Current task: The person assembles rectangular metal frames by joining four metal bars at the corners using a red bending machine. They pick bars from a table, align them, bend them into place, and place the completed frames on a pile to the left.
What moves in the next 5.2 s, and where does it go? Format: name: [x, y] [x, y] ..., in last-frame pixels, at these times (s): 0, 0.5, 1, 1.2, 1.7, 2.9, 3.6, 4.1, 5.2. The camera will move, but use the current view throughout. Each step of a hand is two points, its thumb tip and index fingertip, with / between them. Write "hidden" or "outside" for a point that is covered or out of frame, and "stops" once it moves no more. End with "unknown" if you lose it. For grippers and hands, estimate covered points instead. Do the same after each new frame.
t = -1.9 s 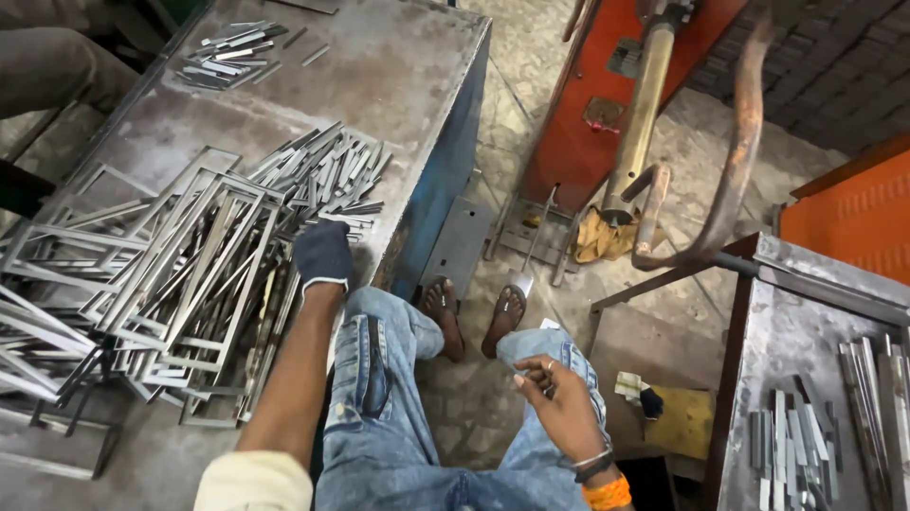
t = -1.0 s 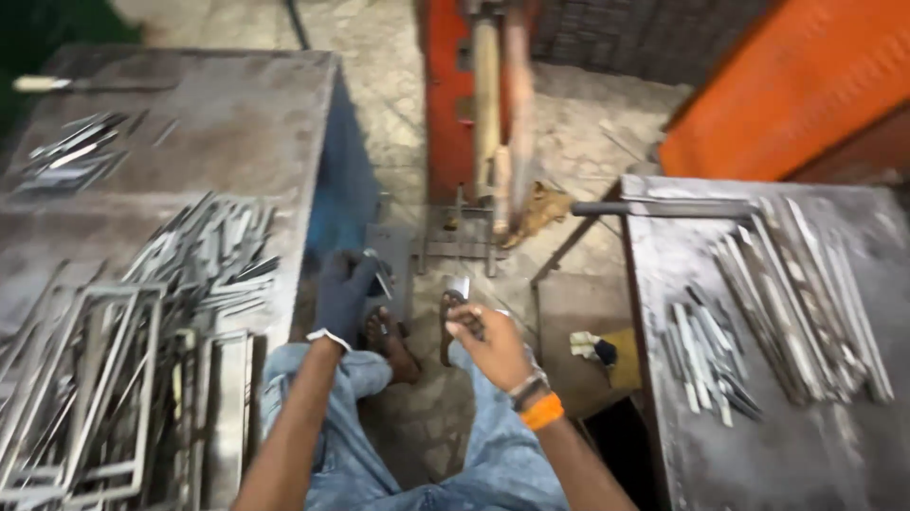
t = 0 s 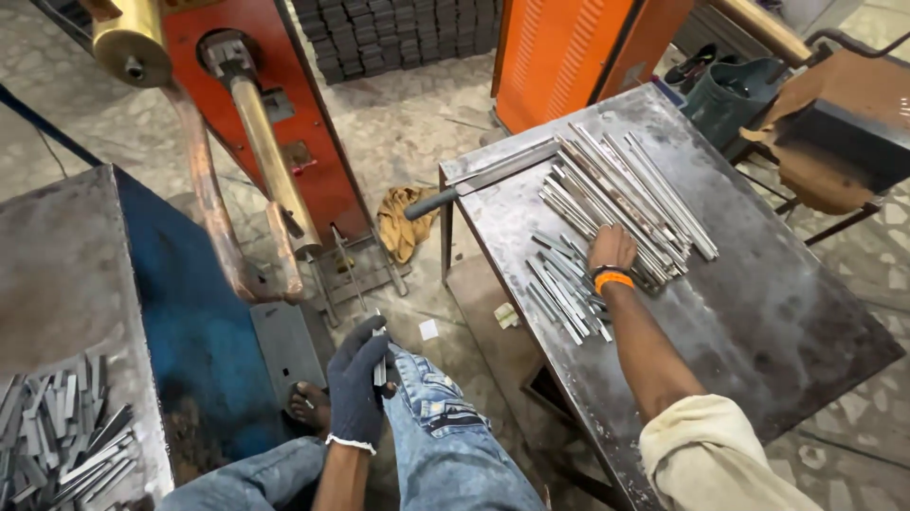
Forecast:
short steel bar: [380, 358] [378, 356] [335, 364] [290, 352] [269, 321] [290, 311] [284, 322] [285, 320] [186, 408]
long steel bar: hidden hidden [546, 214] [457, 251] [405, 265] [414, 257] [416, 256] [418, 252] [297, 353]
left hand: [380, 338]/[383, 321] [377, 337]/[382, 320] [333, 351]/[334, 332] [288, 352]/[276, 323] [275, 332]/[261, 303] [301, 312]/[283, 293] [293, 309]/[286, 297] [294, 311]/[289, 298] [342, 347]/[344, 332]
right hand: [594, 240]/[601, 236] [608, 225]/[618, 227] [527, 200]/[517, 195] [410, 258]/[408, 237] [354, 287]/[338, 269] [356, 284]/[342, 270] [356, 283]/[341, 269] [360, 280]/[341, 267] [387, 342]/[383, 335]

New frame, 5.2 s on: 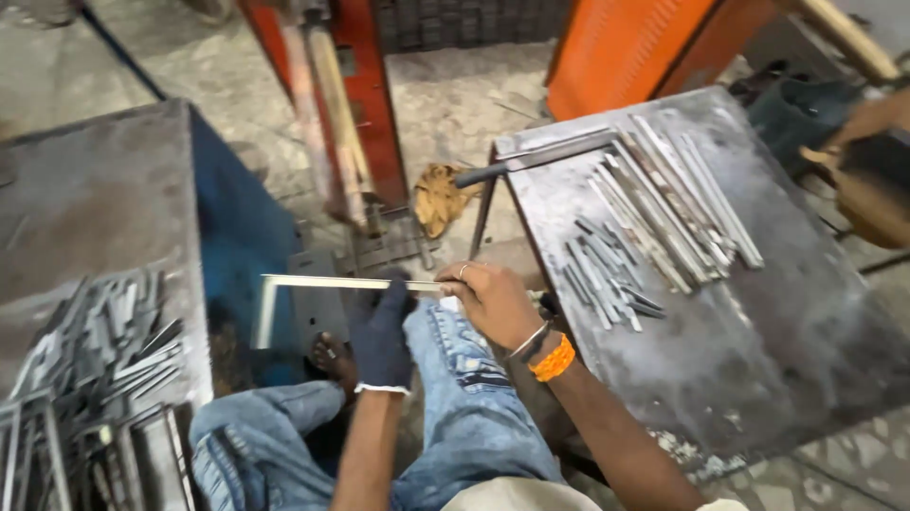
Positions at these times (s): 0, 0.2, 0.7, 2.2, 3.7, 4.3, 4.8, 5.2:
short steel bar: [264, 312] [266, 303] [269, 320] [134, 391] [104, 367] [94, 373] [301, 426] [412, 455]
long steel bar: [363, 284] [379, 276] [381, 286] [261, 299] [227, 278] [229, 279] [320, 322] [375, 347]
short steel bar: hidden hidden hidden [404, 271] [376, 251] [379, 248] [393, 242] [401, 239]
left hand: [401, 287]/[403, 276] [421, 279]/[425, 272] [443, 279]/[444, 273] [324, 269]/[330, 261] [295, 244]/[294, 237] [293, 254]/[304, 252] [392, 309]/[384, 295] [392, 312]/[380, 285]
right hand: [446, 286]/[442, 281] [476, 279]/[470, 278] [596, 230]/[597, 228] [401, 282]/[400, 240] [372, 253]/[369, 212] [375, 250]/[387, 203] [472, 269]/[481, 243] [635, 240]/[640, 239]

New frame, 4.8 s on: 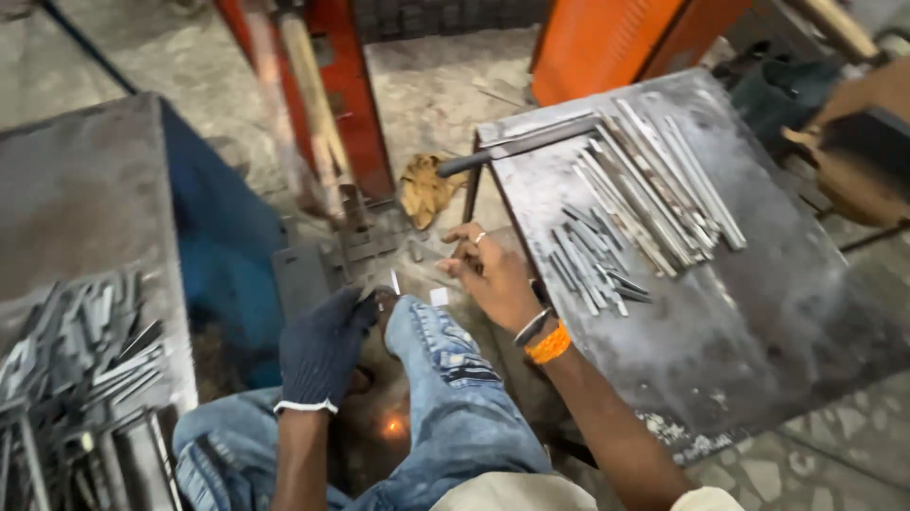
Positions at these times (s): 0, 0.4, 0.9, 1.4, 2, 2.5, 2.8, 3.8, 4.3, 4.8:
short steel bar: [278, 434] [397, 454] [400, 436] [402, 439] [393, 446] [413, 484] [414, 485] [414, 481] [492, 342] [571, 202]
long steel bar: [294, 324] [354, 347] [312, 362] [316, 360] [299, 361] [315, 380] [321, 377] [318, 371] [430, 304] [471, 257]
short steel bar: [366, 239] [376, 235] [281, 249] [284, 246] [263, 234] [283, 232] [291, 232] [288, 232] [319, 251] [341, 250]
long rust-stained steel bar: hidden hidden hidden hidden [618, 204] [402, 334] [395, 336] [392, 334] [444, 239] [453, 192]
left hand: [369, 307]/[360, 293] [369, 310]/[357, 283] [294, 324]/[280, 294] [301, 320]/[295, 292] [278, 319]/[265, 286] [296, 328]/[269, 288] [302, 330]/[276, 287] [302, 327]/[275, 283] [417, 325]/[358, 296] [348, 237]/[332, 217]
right hand: [449, 261]/[457, 235] [614, 224]/[619, 223] [639, 224]/[643, 221] [628, 221]/[638, 216] [606, 182]/[613, 168] [365, 301]/[368, 236] [354, 306]/[353, 243] [356, 303]/[353, 244] [393, 246]/[393, 225] [392, 215]/[366, 197]

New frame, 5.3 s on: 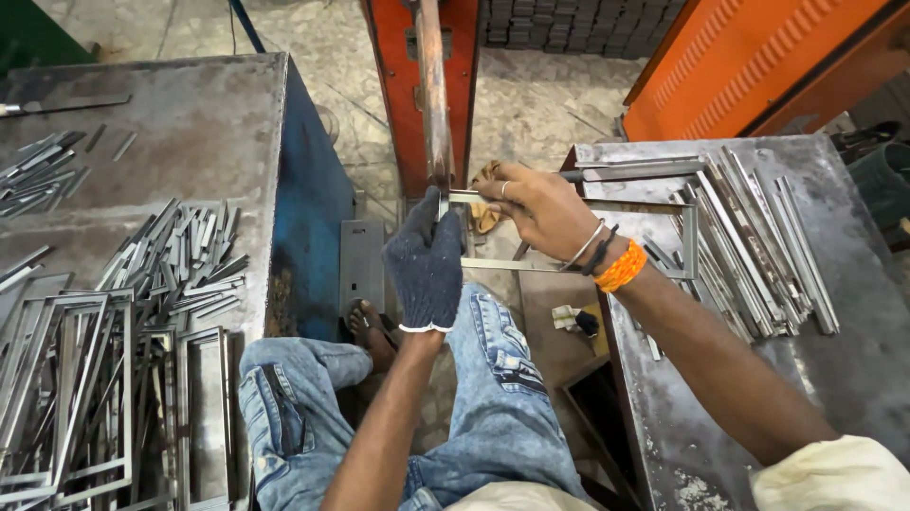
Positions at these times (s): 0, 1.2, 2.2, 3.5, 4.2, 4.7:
short steel bar: [690, 241] [684, 261] [695, 239] [475, 269] [456, 226] [457, 226]
long steel bar: [569, 268] [562, 280] [571, 267] [359, 341] [329, 292] [330, 284]
short steel bar: [444, 227] [439, 229] [445, 224] [211, 344] [182, 282] [191, 271]
long rust-stained steel bar: [569, 203] [563, 212] [571, 202] [332, 277] [308, 223] [314, 216]
left hand: [450, 213]/[438, 190] [448, 216]/[438, 190] [451, 215]/[443, 191] [344, 240]/[375, 271] [315, 180]/[350, 229] [317, 171]/[351, 222]
right hand: [498, 209]/[476, 189] [503, 215]/[478, 194] [501, 202]/[478, 186] [466, 272]/[476, 233] [449, 226]/[454, 203] [448, 225]/[458, 194]

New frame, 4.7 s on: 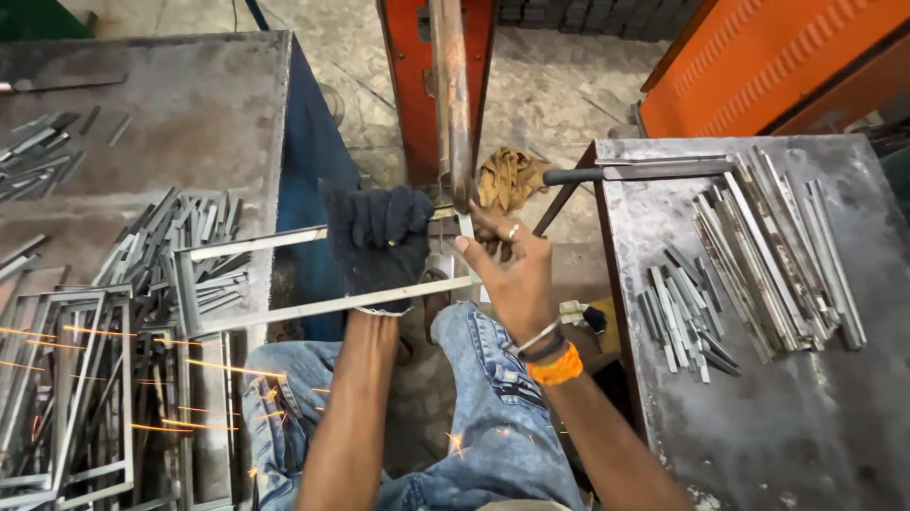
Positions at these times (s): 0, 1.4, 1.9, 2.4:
left hand: [322, 185]/[358, 239] [183, 440]/[174, 442] [344, 332]/[339, 326] [529, 334]/[522, 319]
right hand: [460, 242]/[470, 209] [396, 382]/[398, 372] [511, 342]/[515, 336] [690, 298]/[697, 302]

